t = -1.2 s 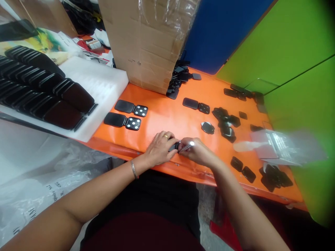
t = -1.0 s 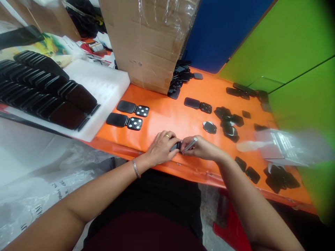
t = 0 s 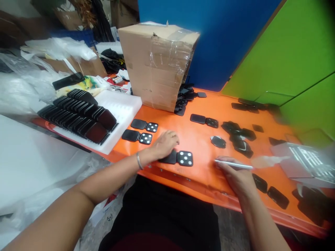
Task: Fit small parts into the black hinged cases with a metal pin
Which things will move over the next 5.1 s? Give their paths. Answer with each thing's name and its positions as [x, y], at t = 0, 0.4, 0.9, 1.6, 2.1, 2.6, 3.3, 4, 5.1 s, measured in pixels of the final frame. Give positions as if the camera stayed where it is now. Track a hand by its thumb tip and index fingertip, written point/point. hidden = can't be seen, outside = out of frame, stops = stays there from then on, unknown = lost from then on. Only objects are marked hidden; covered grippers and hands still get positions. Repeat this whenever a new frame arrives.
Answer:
silver metal pin tool: [233, 165] [233, 163] [233, 164] [232, 164] [233, 165] [232, 165] [233, 164] [227, 163] [190, 159]
black hinged case: [177, 158] [176, 157] [172, 131] [151, 116] [151, 116] stops
black hinged case: [205, 121] [205, 121] [205, 121] [205, 121] [205, 121] [205, 121] [207, 121] [184, 158] [181, 157]
left hand: [178, 144]/[178, 146] [173, 161]/[170, 147] [168, 135]/[173, 134] [151, 117]/[156, 115] unknown
right hand: [217, 161]/[218, 159] [217, 160]/[217, 159] [217, 160]/[217, 158] [217, 161]/[216, 160] [216, 161]/[216, 159] [217, 161]/[216, 160] [219, 160]/[217, 159] [216, 160]/[216, 160] [188, 161]/[186, 163]

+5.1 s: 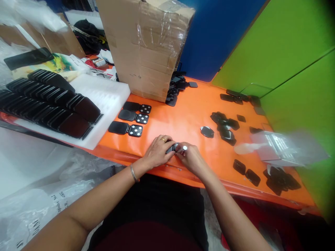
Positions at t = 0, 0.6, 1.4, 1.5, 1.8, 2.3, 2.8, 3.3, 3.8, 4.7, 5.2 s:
silver metal pin tool: [182, 150] [193, 155] [193, 154] [192, 153] [191, 151] [194, 154] [190, 148] [188, 149] [190, 146] [193, 152] [193, 154]
left hand: [175, 151]/[178, 145] [174, 152]/[178, 144] [179, 157]/[183, 155] [179, 158]/[184, 156] [178, 157]/[184, 157] [178, 158]/[184, 157] [178, 157]/[181, 153] stops
right hand: [179, 152]/[177, 153] [184, 160]/[185, 158] [187, 156]/[186, 155] [187, 155]/[186, 155] [188, 157]/[186, 157] [191, 165]/[189, 163] [182, 151]/[184, 151] [183, 152]/[184, 152] [186, 155]/[186, 154] [188, 158]/[186, 158] [187, 158]/[186, 156]

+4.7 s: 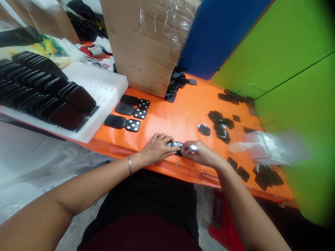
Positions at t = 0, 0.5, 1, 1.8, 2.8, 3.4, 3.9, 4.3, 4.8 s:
silver metal pin tool: [190, 149] [190, 151] [204, 154] [190, 143] [209, 150] [184, 142] [184, 141] [182, 141] [196, 149]
right hand: [185, 154]/[183, 155] [184, 155]/[183, 153] [195, 161]/[193, 158] [185, 147]/[185, 146] [201, 156]/[198, 154] [179, 144]/[179, 145] [179, 146]/[178, 144] [181, 144]/[178, 144] [190, 153]/[189, 152]

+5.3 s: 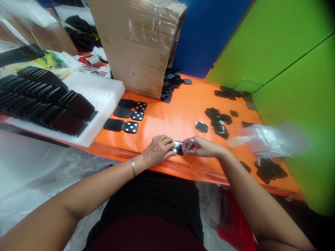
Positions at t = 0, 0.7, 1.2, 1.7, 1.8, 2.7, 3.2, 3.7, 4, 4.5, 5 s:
silver metal pin tool: [188, 146] [190, 141] [186, 143] [189, 145] [187, 144] [188, 145] [213, 143] [215, 144] [215, 146] [217, 143] [218, 144]
black hinged case: [174, 147] [175, 147] [175, 148] [175, 147] [175, 148] [173, 146] [175, 147] [171, 139] [162, 117] [163, 116] [160, 114]
left hand: [176, 153]/[176, 146] [176, 154]/[176, 146] [176, 154]/[179, 148] [176, 153]/[177, 146] [176, 153]/[177, 146] [176, 154]/[178, 149] [176, 154]/[179, 148] [171, 143]/[174, 137] [161, 118]/[163, 112] [162, 116]/[164, 110] [158, 115]/[159, 109]
right hand: [185, 158]/[185, 157] [183, 144]/[185, 144] [187, 153]/[187, 152] [183, 147]/[183, 146] [180, 147]/[180, 147] [185, 153]/[184, 151] [208, 143]/[207, 146] [209, 143]/[207, 147] [211, 143]/[208, 148] [213, 142]/[210, 146] [213, 142]/[211, 146]

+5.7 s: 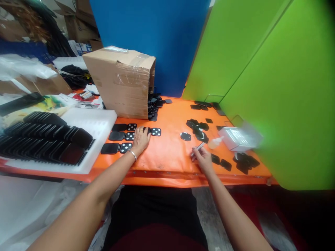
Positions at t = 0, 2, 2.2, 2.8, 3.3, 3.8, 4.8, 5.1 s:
silver metal pin tool: [198, 149] hidden [195, 151] [197, 149] [199, 149] [181, 150] [166, 157] [165, 157]
black hinged case: hidden hidden hidden [169, 133] [161, 153] [162, 157] [159, 157] [159, 156]
left hand: [150, 133]/[148, 128] [166, 104]/[163, 100] [172, 104]/[170, 101] [164, 126]/[166, 124] [151, 155]/[157, 155] [163, 159]/[163, 152] stops

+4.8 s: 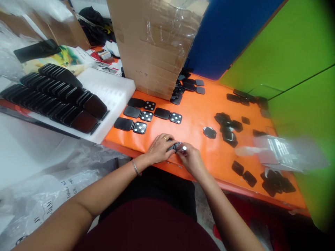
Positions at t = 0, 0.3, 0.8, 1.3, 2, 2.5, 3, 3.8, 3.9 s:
silver metal pin tool: [182, 150] [181, 149] [191, 155] [191, 152] [190, 152] [202, 156] [191, 145] stops
left hand: [175, 150]/[179, 144] [175, 150]/[179, 144] [175, 150]/[179, 143] [175, 150]/[179, 143] [175, 153]/[184, 154] [176, 155]/[185, 154] [176, 155]/[186, 154] [180, 153]/[186, 148] [180, 153]/[186, 147]
right hand: [179, 150]/[178, 152] [179, 151]/[178, 152] [186, 160]/[185, 159] [186, 153]/[187, 153] [187, 154]/[187, 154] [196, 161]/[196, 160] [187, 147]/[186, 147] [190, 148]/[189, 147] [191, 147]/[188, 147]

